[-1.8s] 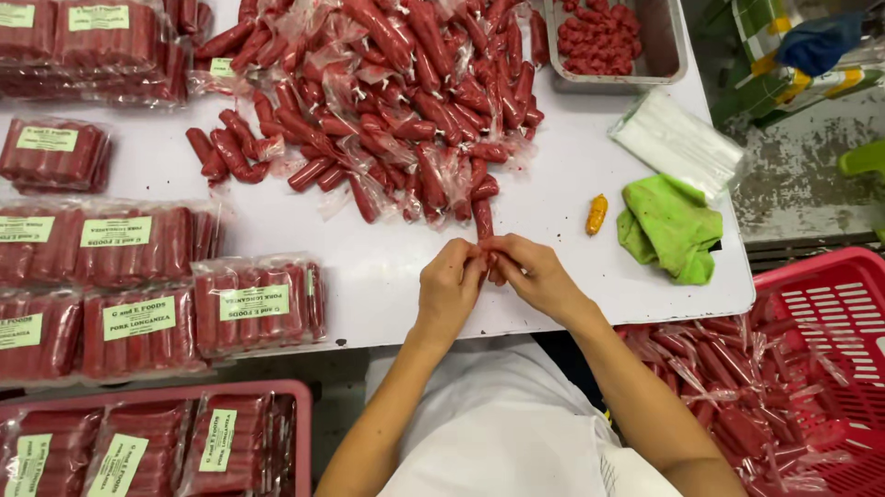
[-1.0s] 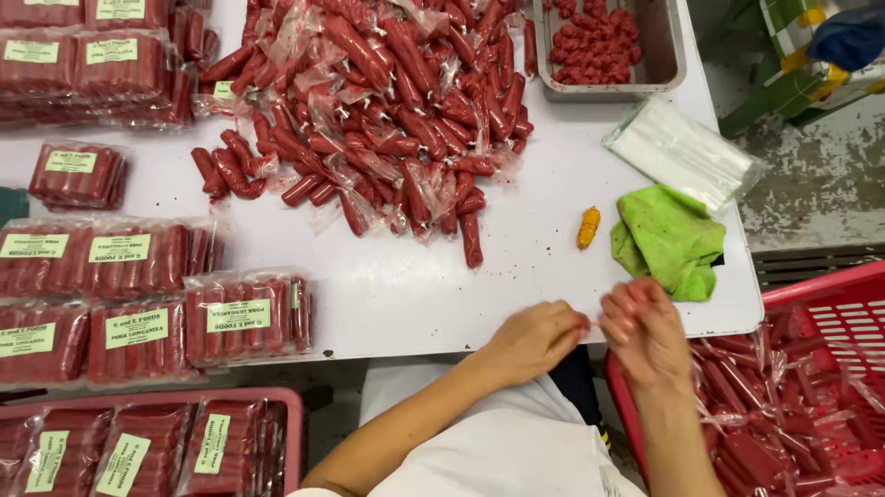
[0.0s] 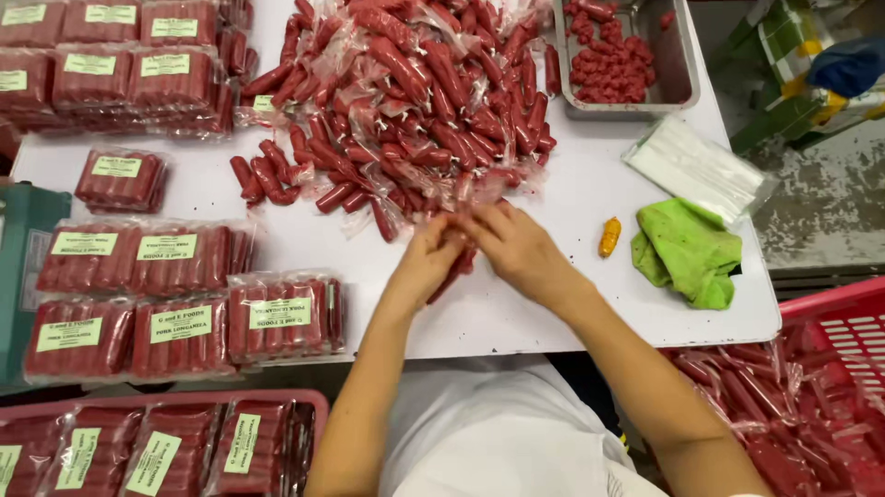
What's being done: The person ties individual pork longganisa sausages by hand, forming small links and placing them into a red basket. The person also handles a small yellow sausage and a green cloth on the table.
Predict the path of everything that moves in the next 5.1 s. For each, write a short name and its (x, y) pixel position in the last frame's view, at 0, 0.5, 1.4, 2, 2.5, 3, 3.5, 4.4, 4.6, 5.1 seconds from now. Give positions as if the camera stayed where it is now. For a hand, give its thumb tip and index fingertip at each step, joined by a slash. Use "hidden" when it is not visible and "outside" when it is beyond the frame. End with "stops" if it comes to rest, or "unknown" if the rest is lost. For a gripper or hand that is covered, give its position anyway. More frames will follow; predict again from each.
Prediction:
red sausage in clear casing: (454, 268) (546, 287) (480, 253) (516, 284) (469, 294) (500, 272) (544, 272) (673, 320) (754, 384) hidden
left hand: (464, 234)/(470, 218) (556, 265)/(561, 281) (467, 280)/(464, 269) (522, 269)/(523, 263) (462, 266)/(460, 265) (490, 265)/(500, 258) (535, 273)/(538, 274) (669, 322)/(663, 325) (754, 378)/(750, 380) (516, 130)/(492, 123)
right hand: (480, 232)/(459, 213) (561, 253)/(541, 239) (480, 278)/(488, 283) (541, 270)/(525, 268) (475, 267)/(471, 265) (497, 260)/(495, 255) (558, 241)/(555, 245) (698, 322)/(677, 316) (773, 388)/(761, 371) (701, 413)/(680, 399)

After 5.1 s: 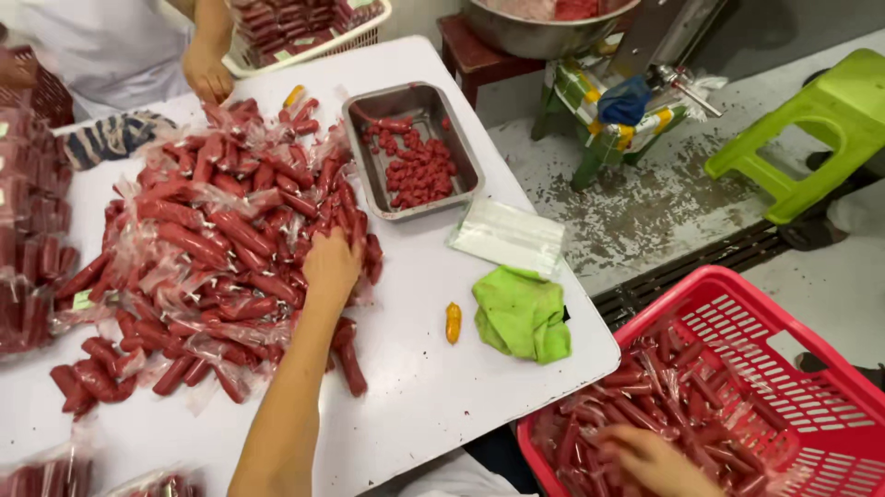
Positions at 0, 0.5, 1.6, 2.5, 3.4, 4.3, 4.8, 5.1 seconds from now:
red sausage in clear casing: (336, 235) (404, 327) (466, 368) (360, 385) (415, 394) (425, 373) (423, 369) (405, 368)
left hand: (358, 239)/(336, 238) (402, 337)/(395, 313) (461, 358)/(459, 372) (355, 377)/(370, 380) (411, 370)/(413, 365) (419, 372)/(409, 371) (410, 368)/(411, 357) (401, 371)/(408, 366)
right hand: (608, 449)/(591, 440) (495, 388)/(475, 360) (464, 375)/(479, 374) (415, 230)/(388, 208) (436, 364)/(421, 371) (429, 360)/(422, 353) (429, 352)/(430, 349) (419, 353)/(413, 358)

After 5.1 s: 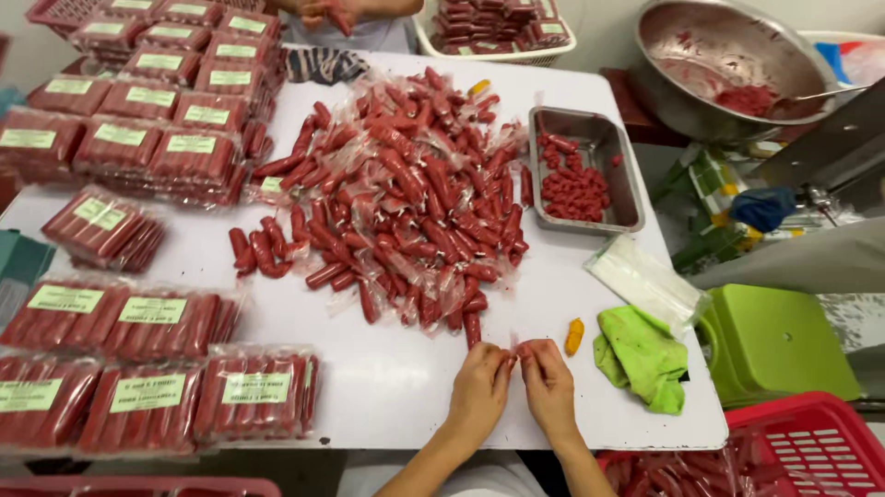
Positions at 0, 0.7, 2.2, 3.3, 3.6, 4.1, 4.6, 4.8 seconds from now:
red sausage in clear casing: (509, 359) (523, 388) hidden hidden hidden hidden hidden hidden
red sausage in clear casing: hidden hidden hidden (529, 416) (502, 371) (430, 328) (464, 345) (476, 371)
left hand: (507, 360)/(511, 359) (528, 390)/(532, 388) (533, 293)/(559, 237) (556, 361)/(558, 386) (513, 323)/(527, 337) (438, 341)/(441, 341) (473, 355)/(473, 344) (475, 348)/(478, 342)
right hand: (528, 351)/(518, 353) (554, 392)/(547, 397) (670, 471)/(677, 433) (543, 315)/(547, 328) (534, 197)/(531, 160) (481, 351)/(465, 332) (481, 358)/(486, 360) (496, 356)/(489, 360)

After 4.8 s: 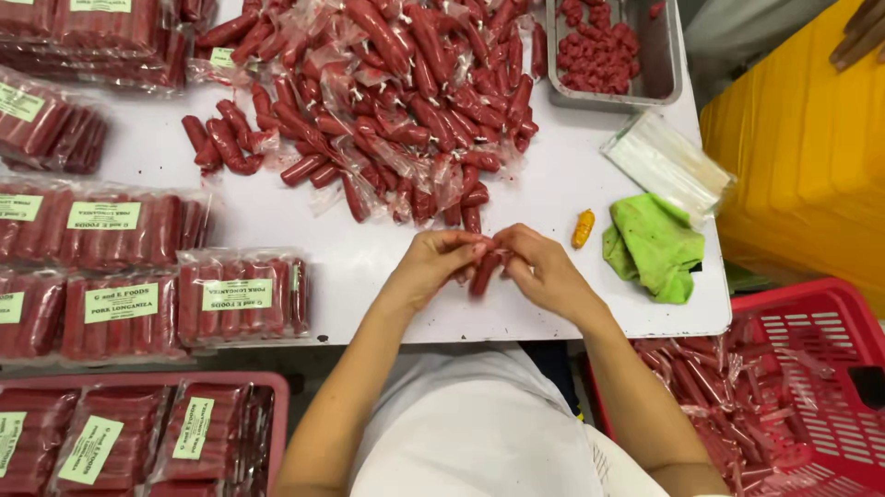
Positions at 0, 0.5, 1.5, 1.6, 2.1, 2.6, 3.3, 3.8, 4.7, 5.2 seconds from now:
red sausage in clear casing: (484, 271) (479, 253) (507, 265) (501, 262) (466, 310) (444, 332) (454, 295) (487, 302) (499, 286) (580, 307)
left hand: (483, 248)/(486, 240) (480, 238)/(469, 232) (510, 254)/(515, 262) (502, 254)/(512, 255) (481, 274)/(467, 286) (454, 308)/(436, 326) (449, 289)/(458, 286) (488, 279)/(489, 273) (489, 271)/(491, 279) (582, 298)/(576, 298)
right hand: (506, 255)/(499, 259) (493, 242)/(489, 240) (517, 274)/(508, 233) (519, 270)/(502, 228) (482, 277)/(496, 278) (550, 194)/(554, 200) (489, 274)/(475, 273) (507, 283)/(490, 281) (501, 276)/(493, 265) (593, 290)/(586, 295)

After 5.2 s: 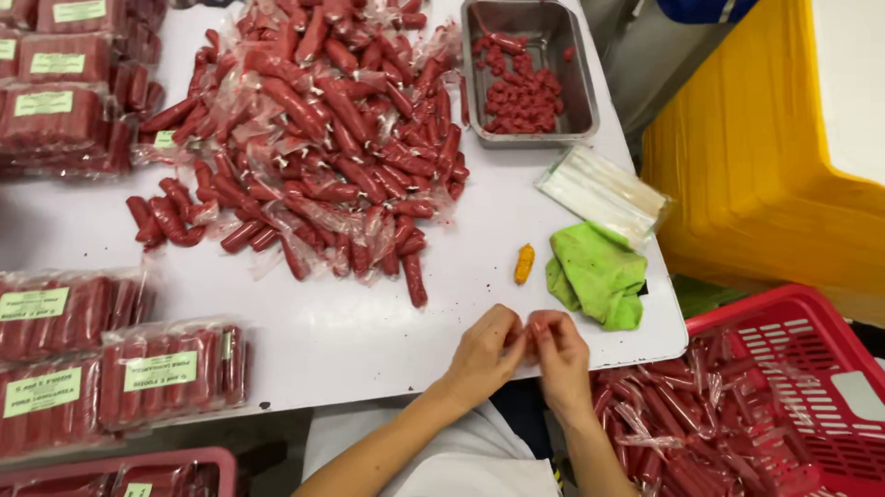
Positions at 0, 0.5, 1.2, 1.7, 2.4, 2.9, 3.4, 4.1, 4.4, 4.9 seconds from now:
red sausage in clear casing: (527, 342) (664, 429) hidden hidden hidden hidden hidden hidden hidden hidden
red sausage in clear casing: hidden hidden (440, 260) (447, 316) (456, 320) (394, 319) (457, 364) (408, 329) (392, 331) (437, 337)
left hand: (524, 333)/(518, 335) (491, 256)/(514, 248) (461, 212)/(466, 202) (467, 274)/(482, 296) (462, 263)/(445, 282) (404, 284)/(411, 295) (439, 347)/(443, 335) (399, 309)/(397, 307) (384, 305)/(383, 303) (455, 339)/(450, 336)
right hand: (540, 323)/(535, 329) (675, 415)/(663, 424) (466, 248)/(434, 228) (498, 263)/(476, 250) (492, 269)/(501, 260) (510, 111)/(494, 82) (458, 322)/(442, 321) (413, 310)/(405, 289) (410, 307)/(398, 298) (449, 313)/(441, 313)

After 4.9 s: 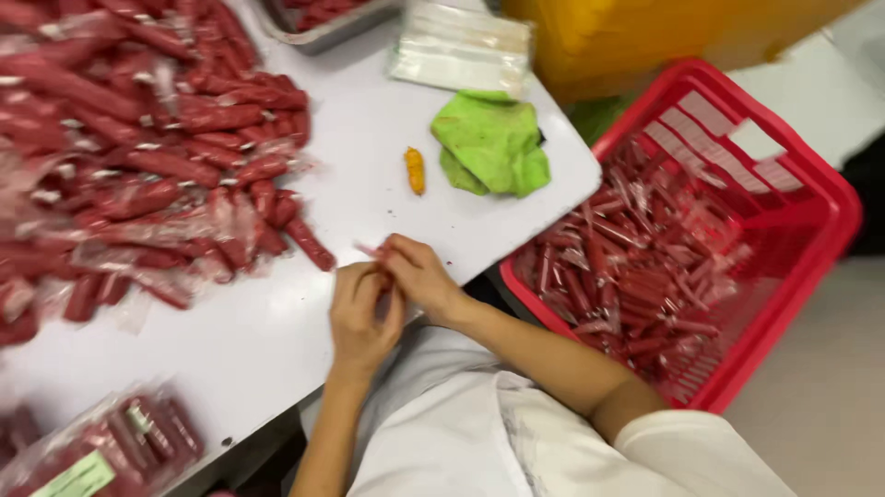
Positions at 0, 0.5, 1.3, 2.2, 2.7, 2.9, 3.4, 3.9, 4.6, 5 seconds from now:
red sausage in clear casing: (383, 287) (413, 255) hidden hidden hidden hidden hidden hidden hidden hidden
red sausage in clear casing: hidden hidden (270, 214) (394, 299) (347, 213) (357, 213) (319, 187) (304, 184) (300, 229) (288, 177)
left hand: (399, 282)/(392, 283) (403, 256)/(407, 254) (291, 225)/(295, 214) (391, 257)/(412, 269) (339, 210)/(351, 214) (350, 167)/(361, 185) (290, 137)/(297, 157) (290, 160)/(302, 148) (254, 207)/(268, 199) (252, 139)/(255, 123)
right hand: (386, 257)/(378, 261) (417, 237)/(408, 228) (542, 241)/(522, 223) (396, 164)/(388, 184) (350, 202)/(345, 196) (355, 172)/(370, 168) (327, 41)/(341, 29) (345, 159)/(283, 142) (335, 201)/(325, 201) (335, 164)/(325, 162)

